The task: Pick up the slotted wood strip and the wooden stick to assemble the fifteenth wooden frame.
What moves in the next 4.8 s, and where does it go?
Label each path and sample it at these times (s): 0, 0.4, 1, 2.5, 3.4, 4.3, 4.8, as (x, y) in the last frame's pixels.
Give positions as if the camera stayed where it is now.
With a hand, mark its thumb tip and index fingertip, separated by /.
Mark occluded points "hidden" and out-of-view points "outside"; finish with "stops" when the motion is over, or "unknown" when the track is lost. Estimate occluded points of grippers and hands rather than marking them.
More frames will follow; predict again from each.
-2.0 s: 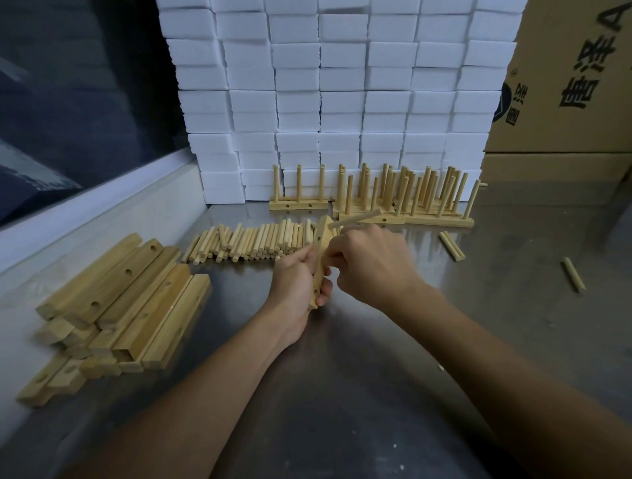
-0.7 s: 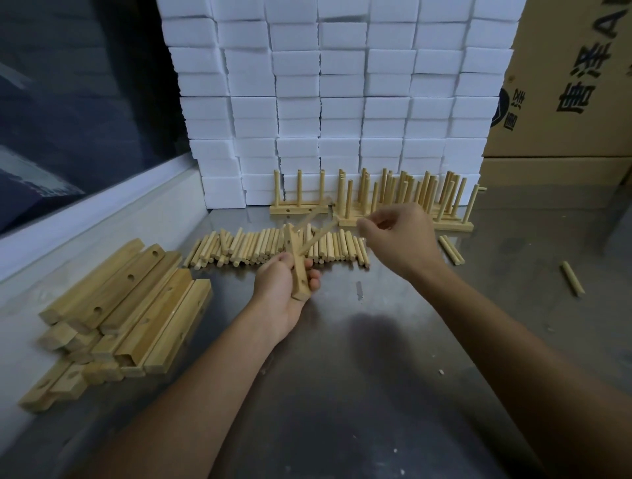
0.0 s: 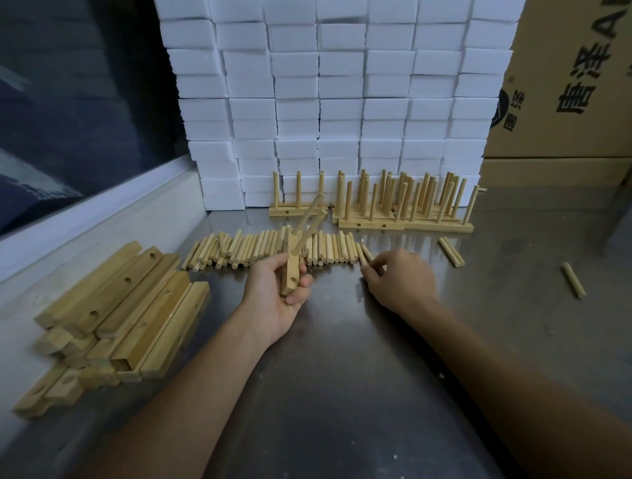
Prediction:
wooden strip with holes and one peg: (292, 262) (292, 261) (289, 259) (306, 250) (296, 256) (295, 253) (300, 255)
round wooden stick: (311, 231) (307, 229) (300, 221) (328, 243) (317, 222) stops
round wooden stick: (369, 256) (375, 263) (372, 243) (328, 278) (336, 250) (345, 226) (344, 232)
left hand: (291, 259)/(301, 260) (291, 254)/(301, 259) (285, 249)/(299, 256) (301, 245)/(316, 273) (293, 244)/(313, 257) (308, 253)/(311, 245) (306, 256)/(319, 250)
right hand: (362, 264)/(368, 271) (368, 269)/(381, 268) (374, 254)/(370, 243) (312, 281)/(308, 285) (318, 247)/(325, 238) (328, 248)/(330, 260) (321, 254)/(333, 264)

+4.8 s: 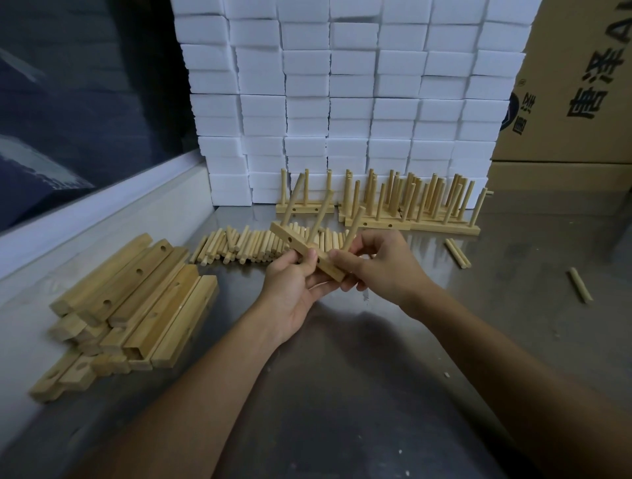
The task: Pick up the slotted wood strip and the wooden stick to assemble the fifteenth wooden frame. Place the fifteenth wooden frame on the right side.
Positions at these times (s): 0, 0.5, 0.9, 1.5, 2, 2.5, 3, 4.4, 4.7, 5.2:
wooden strip with holes and one peg: (308, 252) (300, 250) (312, 252) (309, 250) (300, 209) (299, 213) (300, 210) (313, 214) stops
wooden strip with holes: (189, 320) (189, 320) (189, 320) (189, 320) (189, 320) (189, 320) (189, 320) (185, 320) (199, 312) (251, 294)
round wooden stick: (321, 217) (312, 216) (325, 218) (329, 212) (312, 179) (305, 185) (304, 186) (314, 193) stops
round wooden stick: (353, 230) (345, 225) (363, 224) (367, 217) (339, 180) (326, 182) (325, 184) (338, 194) stops
left hand: (313, 253)/(326, 247) (312, 249)/(321, 246) (296, 238)/(298, 243) (296, 236)/(301, 245) (288, 252)/(288, 259) (291, 254)/(290, 264) (292, 253)/(291, 262) (275, 278)/(258, 280) (279, 272)/(265, 276) (263, 279)/(266, 269)
right hand: (329, 251)/(341, 262) (326, 261)/(334, 260) (350, 258)/(347, 255) (322, 254)/(307, 239) (305, 206)/(301, 203) (304, 213)/(301, 211) (306, 216)/(309, 223) (401, 261)/(394, 264) (393, 274)/(388, 271) (379, 284)/(381, 267)

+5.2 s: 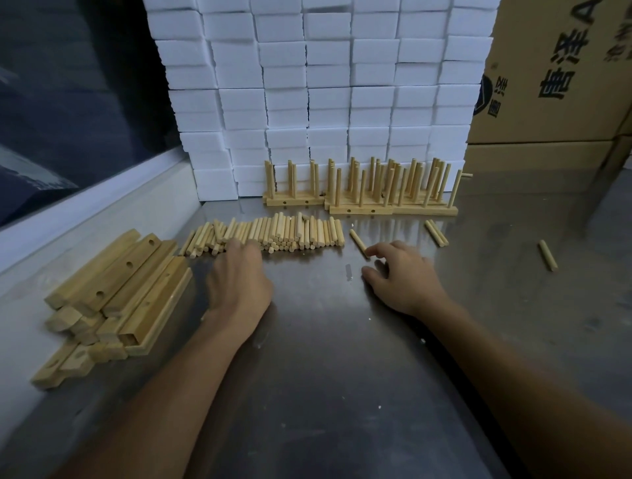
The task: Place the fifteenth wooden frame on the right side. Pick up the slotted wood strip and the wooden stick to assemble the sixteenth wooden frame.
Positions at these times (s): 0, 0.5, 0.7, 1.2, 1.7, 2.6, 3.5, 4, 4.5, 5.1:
wooden strip with holes: (239, 281) (288, 261) (284, 272) (284, 272) (296, 261) (306, 262) (313, 255) (290, 264) stops
round wooden stick: (359, 244) (359, 244) (360, 241) (361, 250) (362, 225) (346, 238) (348, 244) (331, 227) (332, 229) (334, 232)
round wooden stick: (433, 234) (433, 234) (433, 234) (433, 234) (433, 234) (433, 234) (433, 234) (433, 234) (429, 230) (416, 238)
round wooden stick: (439, 233) (439, 233) (439, 233) (439, 233) (439, 233) (439, 233) (439, 233) (439, 233) (435, 228) (426, 233)
left hand: (250, 267)/(253, 257) (280, 240)/(278, 229) (281, 243)/(287, 238) (300, 246)/(302, 240) (311, 238)/(311, 224) (318, 247)/(318, 227) (325, 248)/(324, 220) (296, 246)/(304, 241) stops
right hand: (362, 265)/(363, 250) (361, 256)/(366, 235) (360, 255)/(358, 252) (369, 253)/(369, 254) (368, 231)/(357, 234) (346, 239)/(349, 244) (355, 236)/(347, 261) (374, 231)/(370, 253) (401, 243)/(414, 246) (427, 243)/(429, 251)

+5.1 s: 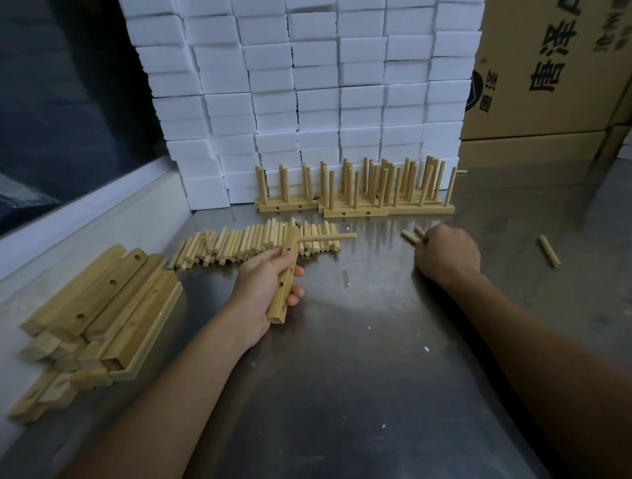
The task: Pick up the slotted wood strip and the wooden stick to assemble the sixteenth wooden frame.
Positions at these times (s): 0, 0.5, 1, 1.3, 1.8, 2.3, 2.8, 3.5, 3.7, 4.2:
wooden strip with holes: (283, 275) (278, 270) (274, 265) (284, 259) (292, 259) (297, 261) (303, 255) (315, 256) stops
round wooden stick: (328, 237) (309, 224) (305, 213) (316, 208) (334, 217) (344, 226) (350, 232) (362, 239) (365, 242) (369, 245)
round wooden stick: (413, 239) (367, 248) (330, 246) (323, 257) (327, 260) (317, 264) (316, 263) (325, 266) (329, 270) (336, 273)
round wooden stick: (423, 234) (373, 246) hidden hidden hidden (447, 246) stops
left hand: (290, 254)/(298, 250) (278, 247)/(288, 248) (271, 251)/(287, 248) (279, 247)/(296, 246) (290, 249)/(306, 247) (294, 252)/(302, 244) (298, 249)/(304, 235) (310, 249)/(323, 242) (311, 254)/(321, 240) (314, 255)/(317, 233)
right hand: (425, 244)/(427, 252) (372, 250)/(372, 254) (343, 254)/(342, 253) (323, 257)/(312, 245) (320, 259)/(317, 250) (317, 261)/(322, 260) (317, 258)/(321, 278) (329, 259)/(335, 283) (335, 261)/(332, 281) (339, 266)/(333, 284)

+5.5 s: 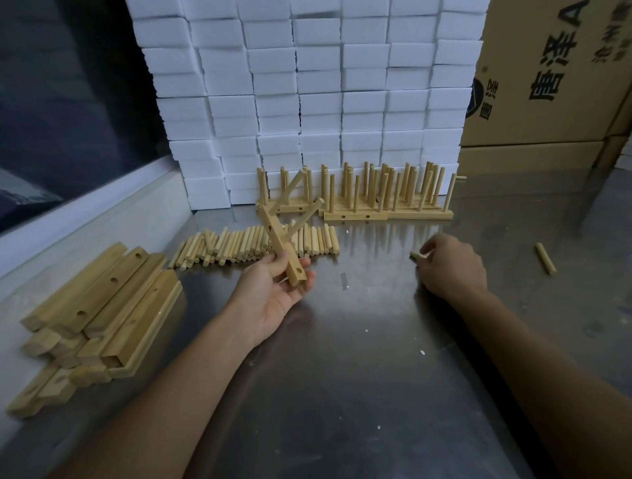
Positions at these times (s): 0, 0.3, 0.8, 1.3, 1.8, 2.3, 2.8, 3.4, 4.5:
wooden strip with holes: (282, 245) (284, 237) (290, 230) (307, 232) (312, 234) (311, 235) (299, 228) (300, 234) (307, 237)
round wooden stick: (288, 191) (297, 186) (306, 177) (342, 189) (352, 194) (351, 194) (344, 191) (339, 188) (352, 214)
round wooden stick: (303, 219) (309, 216) (321, 214) (342, 229) (350, 237) (350, 233) (336, 230) (333, 226) (339, 249)
round wooden stick: (421, 260) (373, 251) (331, 270) (326, 276) (330, 279) (341, 277) (323, 278) (313, 278) (312, 288)
left hand: (289, 254)/(301, 249) (294, 253)/(305, 247) (302, 256)/(317, 257) (306, 258)/(323, 267) (311, 264)/(324, 274) (314, 263)/(323, 270) (285, 222)/(303, 263) (287, 225)/(313, 266) (294, 233)/(315, 263)
right hand: (420, 263)/(423, 256) (369, 256)/(361, 241) (318, 267)/(311, 257) (327, 279)/(323, 278) (336, 283)/(331, 284) (331, 273)/(327, 277) (307, 273)/(309, 271) (299, 269)/(306, 272) (314, 285)/(318, 288)

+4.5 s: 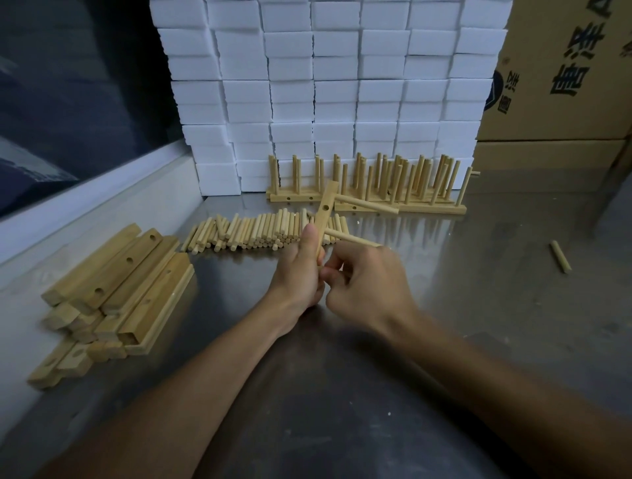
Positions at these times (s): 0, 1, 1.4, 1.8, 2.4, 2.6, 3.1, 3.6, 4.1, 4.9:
wooden strip with holes: (321, 225) (322, 230) (323, 230) (328, 230) (318, 224) (314, 228) (301, 241) (313, 242) (315, 244) (307, 210)
round wooden stick: (367, 203) (368, 204) (369, 206) (372, 214) (357, 197) (341, 190) (286, 194) (282, 202) (287, 203) (292, 174)
round wooden stick: (353, 238) (360, 239) (360, 239) (347, 240) (349, 232) (350, 225) (320, 210) (322, 204) (327, 207) (330, 176)
round wooden stick: (327, 275) hidden hidden hidden (335, 270) (355, 260) (356, 224) (363, 207) (366, 201) (368, 181)
left hand: (308, 220)/(328, 251) (309, 225)/(328, 262) (311, 226)/(331, 267) (316, 227)/(327, 266) (312, 222)/(326, 261) (310, 227)/(334, 255) (317, 239)/(324, 239) (308, 236)/(306, 234) (303, 240)/(298, 236) (287, 258)/(282, 261)
right hand: (327, 272)/(330, 276) (322, 275)/(330, 281) (330, 276)/(337, 283) (332, 275)/(337, 284) (331, 262)/(335, 273) (331, 260)/(332, 260) (360, 225)/(386, 196) (361, 242)/(355, 238) (343, 245)/(340, 230) (323, 217)/(307, 203)

